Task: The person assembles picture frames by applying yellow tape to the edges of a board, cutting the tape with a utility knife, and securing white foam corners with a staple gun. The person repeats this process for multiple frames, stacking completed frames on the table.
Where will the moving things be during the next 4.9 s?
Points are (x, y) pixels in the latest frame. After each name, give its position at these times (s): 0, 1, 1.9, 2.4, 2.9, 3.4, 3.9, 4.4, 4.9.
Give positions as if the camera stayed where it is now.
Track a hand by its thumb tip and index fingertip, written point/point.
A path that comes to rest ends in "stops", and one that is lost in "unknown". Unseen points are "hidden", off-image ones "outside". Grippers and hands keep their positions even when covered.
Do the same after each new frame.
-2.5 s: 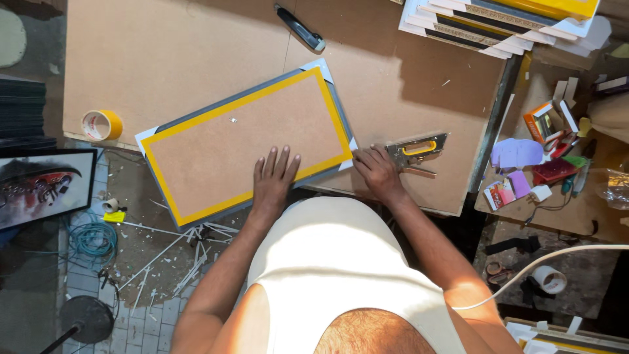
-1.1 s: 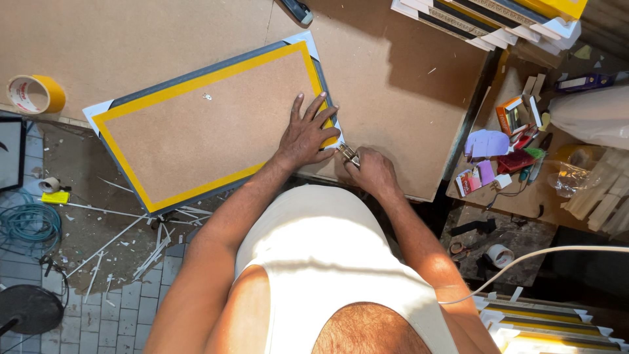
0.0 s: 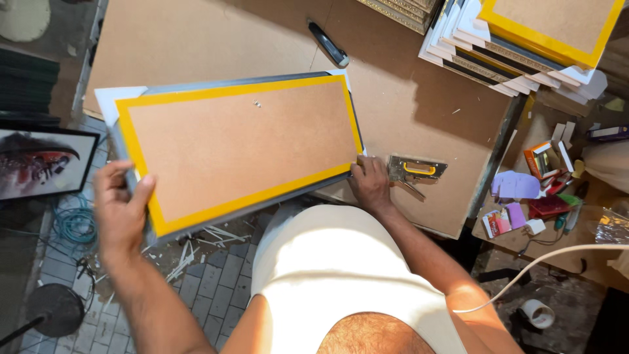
picture frame with yellow-taped back and white corners: (241, 149) (314, 166) (205, 105) (204, 106) (225, 181) (314, 227) (274, 142) (281, 153) (281, 153)
metal staple gun with yellow handle: (417, 171) (417, 171) (417, 171) (417, 171) (417, 171) (417, 171) (417, 171) (428, 177) (393, 184)
white corner protector: hidden (526, 190) (433, 103) (428, 101) (418, 209) (395, 328) (363, 187) (369, 177) (369, 177)
left hand: (152, 179)/(127, 163) (302, 187)/(290, 169) (430, 160)/(442, 91) (442, 137)/(462, 110) (422, 243)/(417, 207) (284, 350)/(309, 274) (337, 201)/(347, 178) (372, 191)/(368, 176) (370, 189)/(365, 176)
right hand: (350, 176)/(353, 164) (508, 189)/(518, 189) (446, 134)/(479, 121) (435, 125)/(472, 114) (394, 243)/(429, 192) (391, 351)/(403, 314) (376, 189)/(373, 185) (394, 195)/(393, 173) (388, 191)/(401, 186)

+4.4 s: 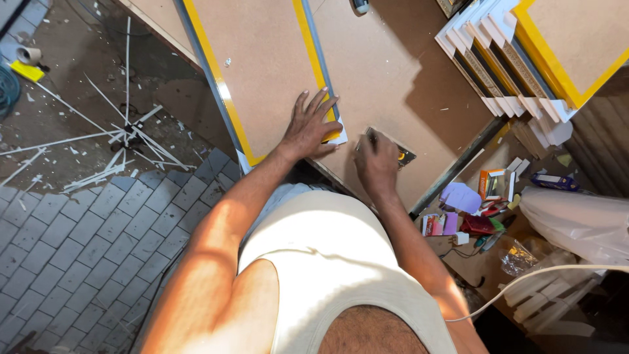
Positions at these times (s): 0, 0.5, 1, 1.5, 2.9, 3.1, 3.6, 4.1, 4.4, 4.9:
picture frame with yellow-taped back and white corners: (258, 64) (258, 64) (258, 64) (265, 58) (600, 13) (597, 11) (587, 1) stops
metal staple gun with yellow handle: (393, 152) (358, 152) (353, 149) (402, 150) (384, 144) stops
white corner protector: (339, 137) (339, 137) (339, 137) (337, 134) (609, 101) (605, 100) (577, 99) stops
yellow tape roll: outside outside outside outside outside outside outside outside outside (294, 46)
left hand: (336, 149)/(338, 132) (335, 147)/(336, 132) (335, 145)/(336, 129) (236, 106)/(240, 112) (194, 72)/(197, 60) (196, 58)/(200, 48) outside outside outside (298, 7)/outside
right hand: (355, 161)/(362, 138) (351, 156)/(364, 156) (335, 147)/(353, 153) (345, 158)/(360, 135) (619, 12)/(619, 10) (617, 11)/(613, 12) (535, 71)/(479, 96) (405, 82)/(384, 104) (374, 63)/(374, 81) (315, 14)/outside

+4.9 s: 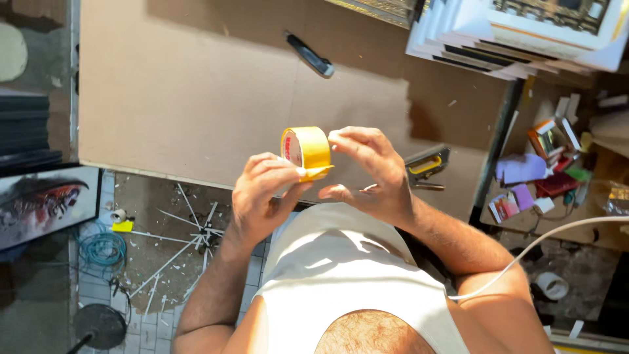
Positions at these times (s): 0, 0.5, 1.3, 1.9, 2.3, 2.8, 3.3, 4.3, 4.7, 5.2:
yellow tape roll: (306, 151) (335, 190) (300, 282) (290, 275) (290, 273) (295, 231) (330, 219) (321, 240) (325, 235) (320, 227)
gold picture frame with gray-edged board back: hidden hidden outside (301, 53) (254, 152) (239, 213) (245, 258) stops
left hand: (308, 184)/(297, 174) (357, 206)/(357, 192) (309, 280)/(301, 281) (294, 278)/(286, 277) (289, 280)/(284, 278) (289, 244)/(289, 241) (330, 235)/(323, 227) (326, 243)/(323, 238) (325, 245)/(321, 231) (319, 229)/(319, 228)
right hand: (325, 193)/(336, 143) (395, 205)/(401, 200) (399, 23)/(392, 19) (369, 95)/(378, 66) (340, 153)/(322, 145) (331, 208)/(306, 208) (329, 215)/(332, 211) (345, 156)/(347, 152) (342, 154)/(345, 150) (339, 152)/(342, 148)

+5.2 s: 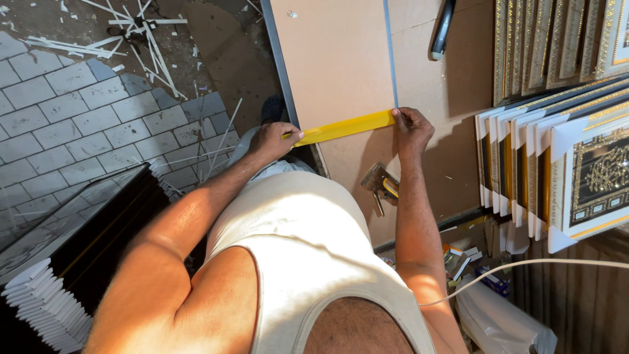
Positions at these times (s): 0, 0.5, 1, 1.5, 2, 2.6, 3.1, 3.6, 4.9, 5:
yellow tape roll: (286, 139) (287, 137) (286, 138) (286, 138) (288, 133) (282, 133) (279, 135) (267, 132) (308, 99) (306, 99)
black utility knife: (442, 29) (442, 29) (442, 29) (442, 29) (430, 90) (322, 129) (309, 140) (346, 74) (385, 23) (385, 23)
left hand: (302, 134)/(298, 135) (301, 130)/(298, 131) (304, 130)/(299, 130) (304, 130)/(299, 132) (305, 126)/(297, 127) (296, 123)/(294, 125) (294, 123)/(293, 125) (279, 129)/(276, 117) (310, 133)/(329, 103) (310, 134)/(329, 103)
right hand: (394, 107)/(398, 108) (393, 105)/(398, 107) (333, 136)/(336, 114) (405, 97)/(441, 73) (406, 97)/(425, 100) (316, 138)/(323, 124) (304, 152)/(309, 135) (333, 89)/(341, 70) (383, 114)/(373, 95) (344, 129)/(342, 109)

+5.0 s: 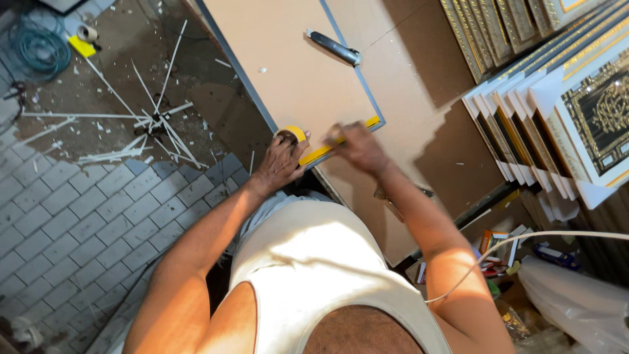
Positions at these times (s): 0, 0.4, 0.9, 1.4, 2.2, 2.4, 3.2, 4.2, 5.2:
yellow tape roll: (290, 139) (309, 140) (357, 140) (260, 77) (208, 49) (204, 59) (244, 79) (246, 75) (241, 69)
gold picture frame with gray-edged board back: (287, 57) (292, 58) (309, 75) (300, 74) stops
black utility knife: (333, 48) (333, 48) (333, 48) (333, 48) (333, 48) (333, 48) (333, 48) (333, 48) (336, 68)
left hand: (304, 167)/(309, 135) (308, 170)/(316, 137) (346, 160)/(350, 141) (266, 126)/(300, 109) (233, 97)/(237, 84) (229, 104)/(227, 90) (259, 107)/(257, 102) (265, 108)/(262, 101) (267, 106)/(264, 101)
right hand: (329, 153)/(320, 138) (414, 100)/(423, 89) (346, 160)/(363, 146) (285, 130)/(300, 129) (286, 161)/(287, 163) (298, 181)/(299, 183) (320, 177)/(322, 182) (315, 161)/(328, 169) (328, 59)/(330, 50)

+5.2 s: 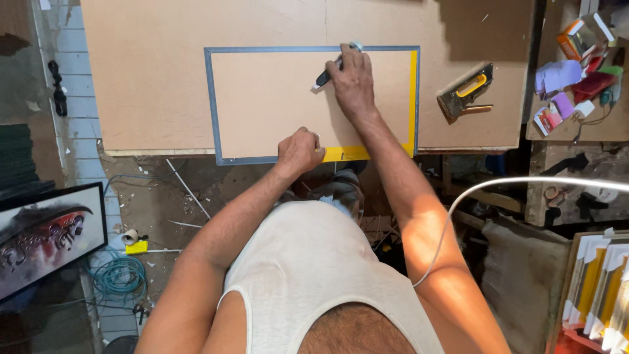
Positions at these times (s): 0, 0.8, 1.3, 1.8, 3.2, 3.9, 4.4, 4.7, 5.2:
yellow tape roll: (313, 154) (298, 162) (182, 253) outside stops
black utility knife: (335, 68) (384, 189) (434, 93) (433, 85) stops
clear plastic wrapper: hidden outside outside outside outside outside (559, 154) (461, 229) (401, 279)
left hand: (323, 151)/(315, 150) (303, 161)/(298, 158) (236, 233)/(219, 218) (383, 157)/(384, 136) (377, 171)/(376, 150) (424, 174)/(417, 163) (554, 178)/(566, 141) (431, 263)/(444, 250) (368, 303)/(344, 306)
right hand: (334, 71)/(330, 63) (376, 188)/(381, 193) (420, 123)/(445, 99) (391, 156)/(383, 142) outside outside (593, 161)/(599, 152) (479, 229)/(482, 237) (414, 297)/(419, 296)

